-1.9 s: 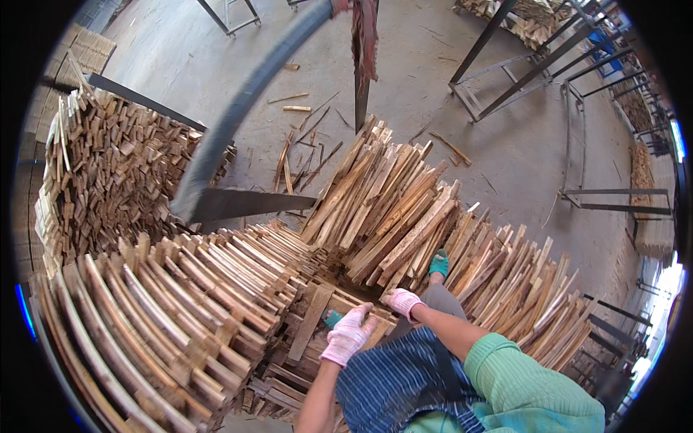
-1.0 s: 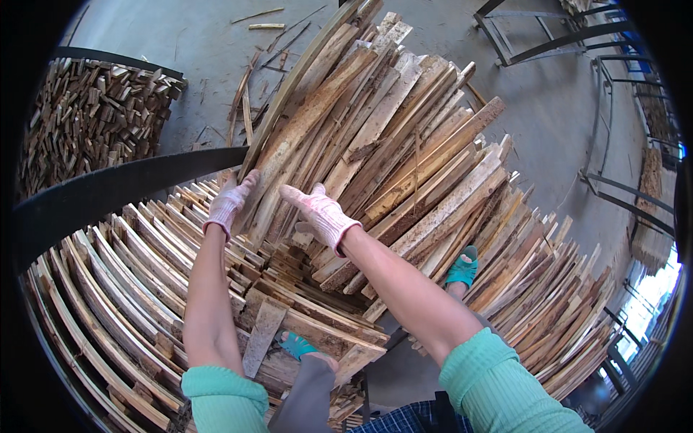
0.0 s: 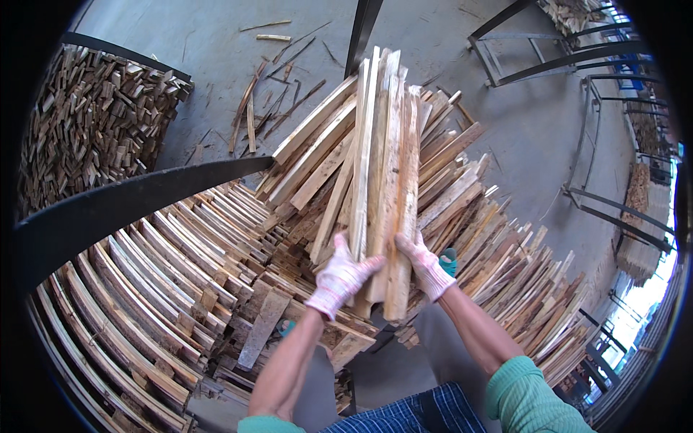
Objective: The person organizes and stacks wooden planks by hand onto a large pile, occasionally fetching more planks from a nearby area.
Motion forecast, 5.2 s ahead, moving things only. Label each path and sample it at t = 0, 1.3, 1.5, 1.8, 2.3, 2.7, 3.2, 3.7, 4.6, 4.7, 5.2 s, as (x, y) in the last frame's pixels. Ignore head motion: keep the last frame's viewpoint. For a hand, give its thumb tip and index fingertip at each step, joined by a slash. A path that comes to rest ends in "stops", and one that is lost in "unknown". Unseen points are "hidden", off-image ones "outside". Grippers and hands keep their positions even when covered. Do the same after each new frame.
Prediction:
bundle of wooden slats: (384, 184) (449, 346) (437, 335) (433, 393) hidden hidden hidden hidden hidden hidden hidden
left hand: (387, 260)/(350, 234) (438, 357)/(409, 343) (425, 343)/(418, 329) (424, 367)/(405, 343) unknown
right hand: (397, 236)/(403, 227) (451, 357)/(457, 318) (443, 335)/(440, 305) (437, 380)/(438, 345) unknown

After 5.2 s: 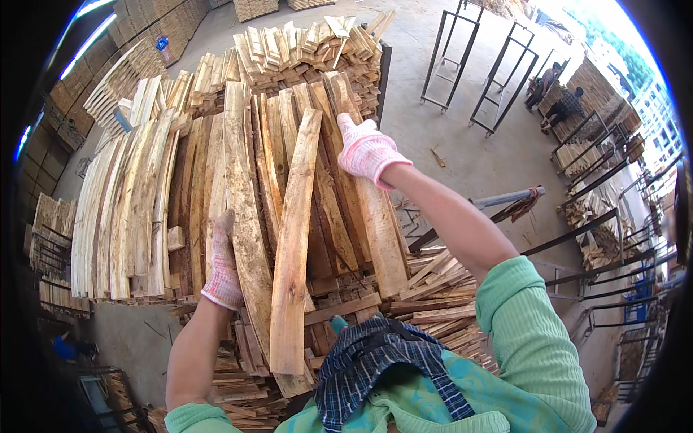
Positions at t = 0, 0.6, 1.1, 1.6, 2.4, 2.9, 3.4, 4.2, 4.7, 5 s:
bundle of wooden slats: (251, 233) (260, 227) (259, 226) (272, 224) (106, 242) (96, 223) (70, 249) (149, 229) (292, 165) (343, 182)
knotty brown-streaked planks: (217, 195) (217, 195) (217, 195) (217, 195) (217, 195) (217, 195) (217, 195) (217, 195) (225, 212) (231, 203)
small bunch of tan planks: (368, 184) (383, 168) (366, 166) (323, 180) hidden hidden hidden hidden hidden hidden
left hand: (218, 210)/(268, 212) (230, 210)/(268, 209) (235, 207)/(270, 208) (246, 209)/(274, 206) (80, 220)/(77, 211) (100, 244)/(89, 228) (74, 263)/(70, 244) (141, 280)/(127, 248) (227, 222)/(208, 197) (241, 188)/(226, 161)
right hand: (345, 155)/(353, 116) (359, 147)/(366, 109) (336, 149)/(343, 107) (295, 165)/(315, 127) (92, 186)/(108, 155) (111, 209)/(115, 187) (92, 207)/(101, 182) (116, 171)/(124, 166) (235, 116)/(253, 85) (296, 126)/(313, 104)

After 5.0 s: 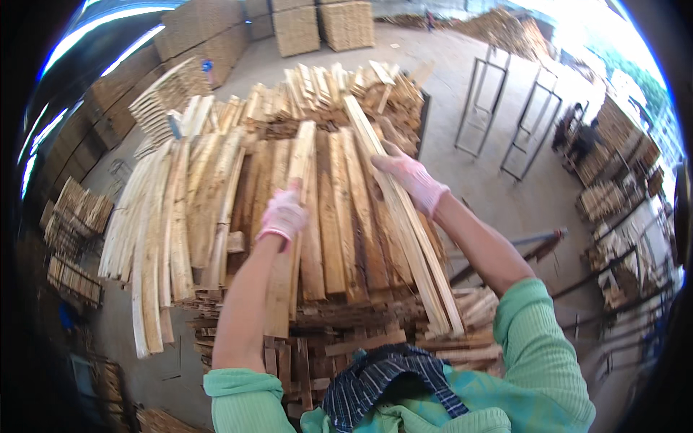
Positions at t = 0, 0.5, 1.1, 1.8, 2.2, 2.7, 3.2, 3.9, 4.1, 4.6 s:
bundle of wooden slats: (403, 211) (395, 201) (349, 193) (354, 197) (359, 196) (341, 178) (331, 169) (335, 157) (340, 158) (341, 158)
knotty brown-streaked planks: (290, 222) (229, 215) (124, 269) (136, 276) (134, 295) (137, 300) (150, 297) (155, 277) (177, 262) (196, 245)
left hand: (306, 208)/(293, 183) (226, 159)/(234, 152) (141, 286)/(147, 268) (167, 317)/(161, 290) (167, 337)/(161, 316) (186, 351)/(154, 325) (197, 352)/(164, 325) (213, 348)/(178, 321) (226, 340)/(208, 315) (216, 275)/(188, 257)
right hand: (372, 158)/(381, 143) (373, 158)/(382, 134) (367, 212)/(352, 189) (360, 166)/(377, 154) (381, 185)/(344, 173) (365, 177)/(332, 161) (349, 178)/(324, 159) (324, 165)/(308, 157) (325, 165)/(308, 159) (317, 169)/(307, 153)

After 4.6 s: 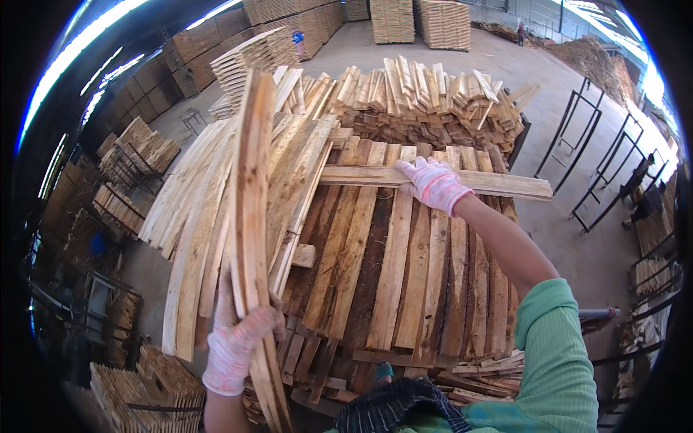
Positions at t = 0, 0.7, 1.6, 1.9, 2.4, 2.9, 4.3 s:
bundle of wooden slats: (435, 180) (427, 164) (418, 164) stops
knotty brown-streaked planks: (251, 260) (310, 252) (210, 397) (281, 424) (385, 384) (382, 384) (365, 350)
left hand: (271, 312)/(239, 269) (312, 350)/(278, 292) (208, 404)/(196, 364) (267, 427)/(268, 402) (363, 370)/(379, 362) (370, 367)/(383, 366) (367, 344)/(374, 346)
right hand: (408, 188)/(400, 166) (371, 163)/(365, 157) (486, 191)/(503, 171) (493, 210)/(505, 205) (499, 225)/(510, 225) (489, 237)/(508, 210) (495, 232)/(509, 208)

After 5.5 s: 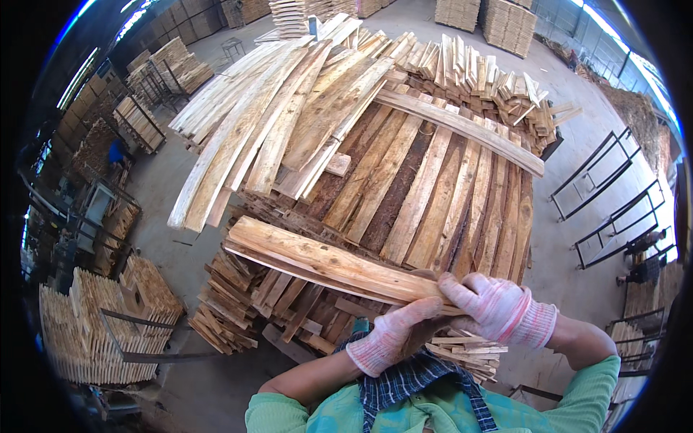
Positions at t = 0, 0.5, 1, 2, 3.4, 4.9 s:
knotty brown-streaked planks: (363, 276) (449, 243) (440, 239) (427, 230) stops
yellowish wooden plank: hidden hidden hidden (336, 130) (336, 130) (399, 164)
left hand: (435, 300)/(452, 291) (425, 260)/(446, 222) (392, 239)/(410, 200) (292, 190)/(298, 205) (270, 267)/(254, 234) (391, 201)/(373, 168)
right hand: (455, 326)/(449, 282) (491, 287)/(494, 251) (479, 271)/(477, 241) (443, 247)/(428, 214) (519, 289)/(543, 248) (389, 129)/(421, 112)

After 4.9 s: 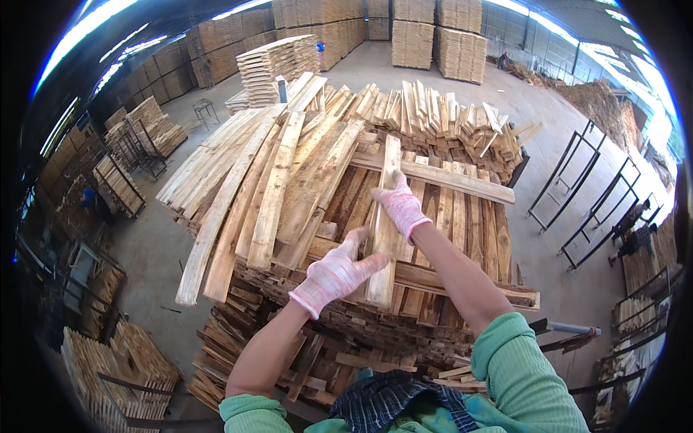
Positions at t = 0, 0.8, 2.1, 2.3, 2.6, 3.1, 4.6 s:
yellowish wooden plank: (386, 222) (354, 208) (331, 212) (337, 206) (346, 207) (321, 207) (321, 207)
pale knotty plank: (276, 189) (276, 189) (276, 189) (276, 189) (276, 189) (270, 189) (322, 183)
long whitish plank: (225, 200) (225, 200) (225, 200) (225, 200) (225, 200) (213, 190) (195, 172)
long tan plank: (238, 216) (238, 216) (238, 216) (238, 216) (238, 216) (238, 216) (241, 199)
left hand: (385, 259)/(363, 230) (263, 322)/(251, 291) (355, 148)/(365, 135) (295, 164)/(303, 145) (238, 262)/(219, 217) (224, 239)/(210, 206) (245, 226)/(232, 184)
right hand: (373, 191)/(400, 170) (353, 172)/(372, 160) (346, 176)/(356, 164) (351, 176)/(361, 160) (352, 175)/(357, 167) (262, 180)/(285, 165) (321, 163)/(346, 145)

